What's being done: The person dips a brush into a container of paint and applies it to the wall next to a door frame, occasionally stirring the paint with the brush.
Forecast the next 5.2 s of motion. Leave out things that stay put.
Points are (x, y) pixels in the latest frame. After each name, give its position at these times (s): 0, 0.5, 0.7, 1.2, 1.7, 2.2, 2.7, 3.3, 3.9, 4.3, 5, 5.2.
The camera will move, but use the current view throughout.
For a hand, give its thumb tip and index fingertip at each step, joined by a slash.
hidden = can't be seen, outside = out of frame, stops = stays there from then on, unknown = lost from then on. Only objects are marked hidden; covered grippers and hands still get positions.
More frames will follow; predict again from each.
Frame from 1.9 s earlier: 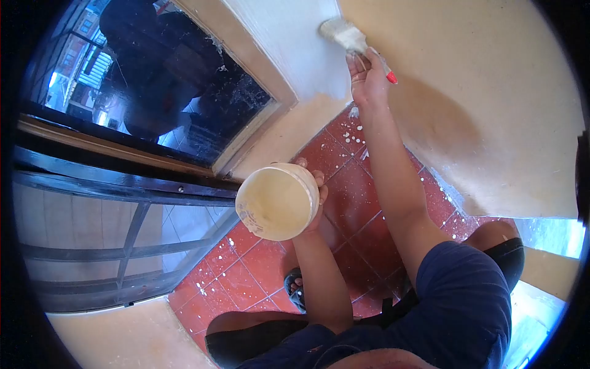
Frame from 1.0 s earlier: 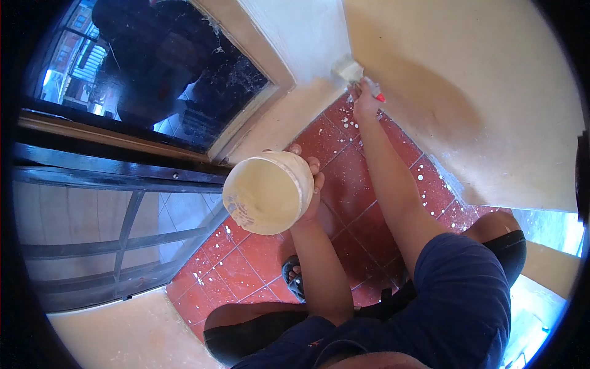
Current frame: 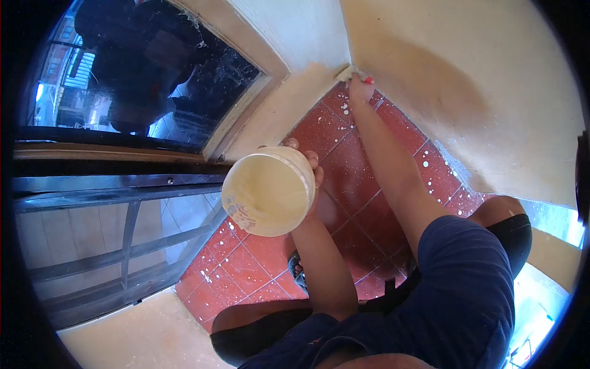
round plastic paint tub: (268, 191) (274, 182) (277, 178) (280, 178) (277, 188) (275, 200) (283, 201) (274, 195) (283, 191) (287, 202) (282, 214) (284, 212)
paintbrush with red-tipped handle: (354, 75) (361, 75) (357, 69) (362, 81) (357, 85) (350, 81) (349, 79) (348, 82) (336, 76) (330, 61) (329, 70) (327, 78)
left hand: (260, 184)/(266, 148) (259, 170)/(268, 141) (263, 166)/(273, 137) (264, 170)/(272, 134) (263, 177)/(274, 141) (254, 176)/(276, 152) (256, 184)/(263, 153) (257, 178)/(264, 145) (261, 172)/(282, 144) (264, 183)/(272, 149) (260, 196)/(265, 164) (259, 190)/(263, 157)
right hand: (354, 75)/(360, 73) (359, 72)/(366, 71) (356, 69)/(365, 67) (364, 81)/(368, 79) (358, 83)/(365, 81) (347, 79)/(353, 74) (348, 75)/(355, 71) (351, 83)/(358, 80) (338, 78)/(345, 74) (334, 61)/(340, 58) (331, 71)/(338, 68) (329, 82)/(337, 79)

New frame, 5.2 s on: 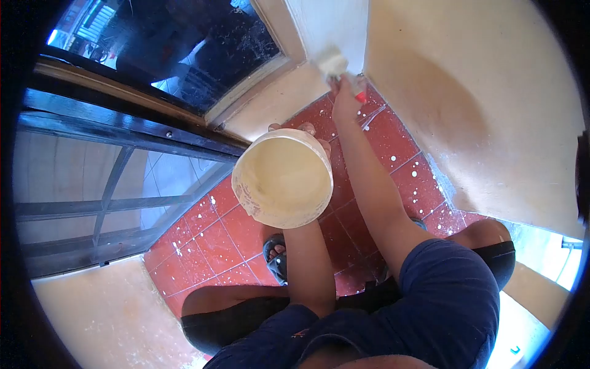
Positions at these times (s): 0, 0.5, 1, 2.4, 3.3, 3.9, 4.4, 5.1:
round plastic paint tub: (282, 178) (284, 182) (286, 185) (274, 183) (273, 172) stops
paintbrush with red-tipped handle: (341, 72) (345, 57) (332, 68) (352, 95) (349, 84) (338, 88) (346, 75) (343, 82)
left hand: (262, 152)/(275, 120) (258, 158)/(271, 122) (258, 159)/(273, 126) (252, 168)/(263, 132) (254, 149)/(263, 122) (256, 152)/(269, 124) (258, 147)/(269, 121) (256, 154)/(267, 126)
right hand: (342, 76)/(350, 75) (350, 63)/(357, 62) (332, 67)/(339, 66) (351, 96)/(357, 95) (350, 83)/(355, 81) (339, 90)/(345, 89) (346, 78)/(352, 76) (345, 81)/(353, 80)

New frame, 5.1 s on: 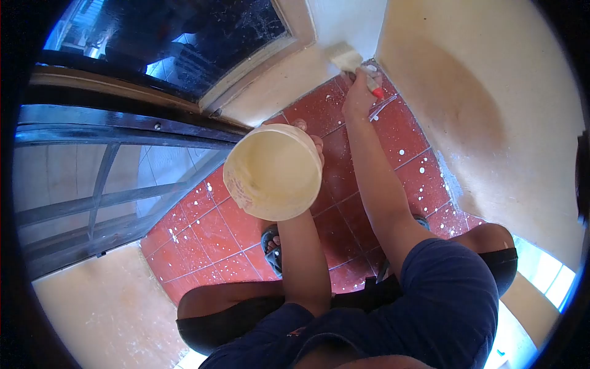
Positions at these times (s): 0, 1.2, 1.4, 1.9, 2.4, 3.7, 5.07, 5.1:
round plastic paint tub: (273, 172) (270, 182) (272, 188) (271, 193) (264, 190) (270, 169) (290, 171) (291, 171)
paintbrush with red-tipped handle: (356, 68) (350, 63) (353, 87) (342, 67) (351, 83) (351, 86) (353, 63) (355, 58)
left hand: (255, 153)/(269, 121) (252, 159)/(267, 127) (255, 166)/(271, 131) (251, 171)/(269, 134) (250, 169)/(267, 131) (255, 149)/(268, 117) (261, 140)/(296, 120) (259, 139)/(294, 119)
right hand: (358, 67)/(366, 67) (351, 64)/(360, 63) (352, 87)/(358, 87) (343, 63)/(350, 62) (350, 83)/(356, 82) (350, 85)/(357, 85) (355, 63)/(361, 62) (359, 58)/(363, 57)

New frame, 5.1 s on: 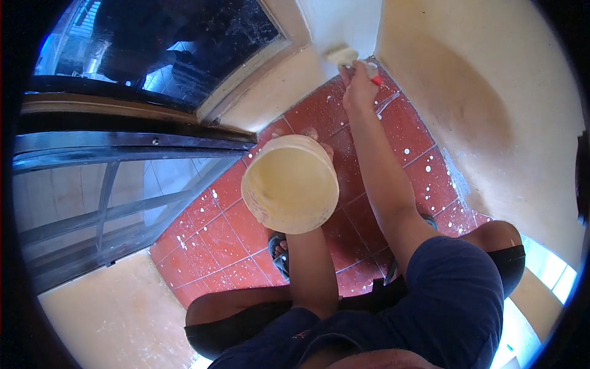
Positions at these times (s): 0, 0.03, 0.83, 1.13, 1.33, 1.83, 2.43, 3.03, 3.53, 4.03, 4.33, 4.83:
round plastic paint tub: (289, 184) (290, 183) (285, 202) (284, 196) (288, 202) (277, 198) (276, 198) (274, 213) (287, 195) (296, 191) (293, 197) (269, 198)
paintbrush with red-tipped handle: (352, 63) (353, 57) (373, 38) (373, 64) (382, 73) (386, 50) (395, 5) (352, 9) (356, 78) outside (352, 77) (352, 47)
left hand: (258, 152)/(293, 130) (257, 151)/(291, 130) (259, 180)/(274, 141) (262, 176)/(283, 137) (252, 182)/(267, 141) (257, 184)/(273, 143) (254, 186)/(270, 142) (246, 190)/(264, 148) (250, 179)/(268, 142) (253, 172)/(273, 139) (251, 187)/(272, 148) (239, 195)/(252, 152)
right hand: (354, 63)/(360, 62) (358, 57)/(362, 56) (378, 39)/(386, 40) (373, 66)/(385, 63) (384, 74)/(390, 71) (390, 52)/(401, 49) (407, 16)/(413, 12) (359, 6)/(368, 3) (356, 76)/(365, 75) outside (355, 78)/(363, 76) (358, 54)/(366, 51)

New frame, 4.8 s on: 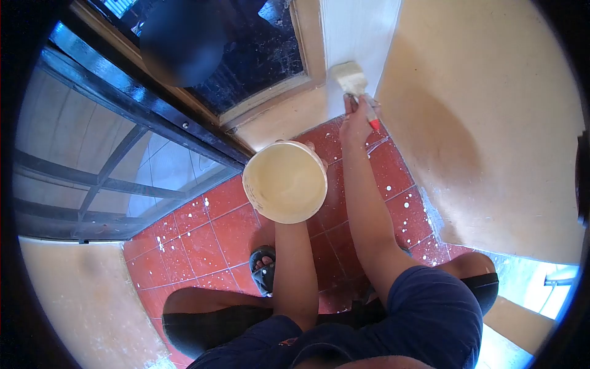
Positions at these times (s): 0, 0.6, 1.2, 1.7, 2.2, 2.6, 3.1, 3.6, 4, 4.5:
round plastic paint tub: (285, 182) (282, 178) (316, 182) (324, 181) (324, 190) (320, 188) (319, 190) (312, 174) (302, 165) (301, 164)
paintbrush with red-tipped handle: (358, 91) (371, 89) (400, 99) (366, 173) (366, 184) (339, 186) (332, 187) (329, 178) (315, 173) (316, 174)
left hand: (261, 176)/(281, 144) (260, 170)/(280, 138) (281, 190)/(304, 157) (290, 184)/(315, 154) (293, 191)/(314, 160) (283, 189)/(310, 158) (290, 191)/(310, 162) (279, 185)/(302, 155) (273, 182)/(292, 150) (269, 183)/(287, 150)
right hand: (361, 97)/(367, 96) (376, 94)/(378, 94) (425, 109)/(421, 99) (386, 182)/(385, 171) (374, 188)/(369, 180) (339, 196)/(333, 174) (332, 194)/(326, 174) (335, 182)/(329, 174) (322, 182)/(314, 172) (322, 181)/(315, 172)

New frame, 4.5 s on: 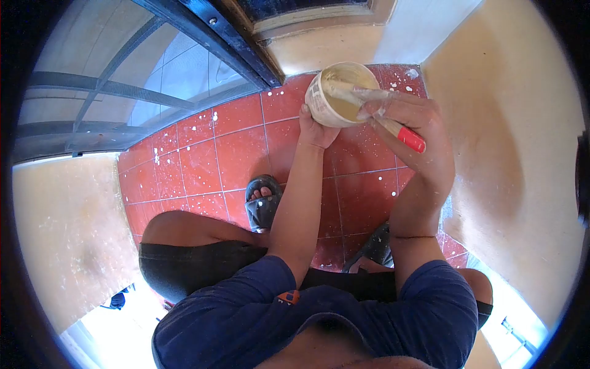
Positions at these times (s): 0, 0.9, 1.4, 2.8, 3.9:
round plastic paint tub: (341, 95) (347, 96) (345, 100) (332, 100) (319, 101)
paintbrush with red-tipped handle: (371, 109) (385, 120) (388, 123) (398, 90) (376, 82)
left hand: (300, 105)/(326, 76) (304, 105)/(331, 76) (297, 105)/(328, 76) (289, 106)/(322, 80) (279, 106)/(309, 79)
right hand: (376, 120)/(371, 107) (393, 138)/(390, 128) (394, 135)/(393, 123) (413, 108)/(421, 96) (402, 92)/(403, 79)

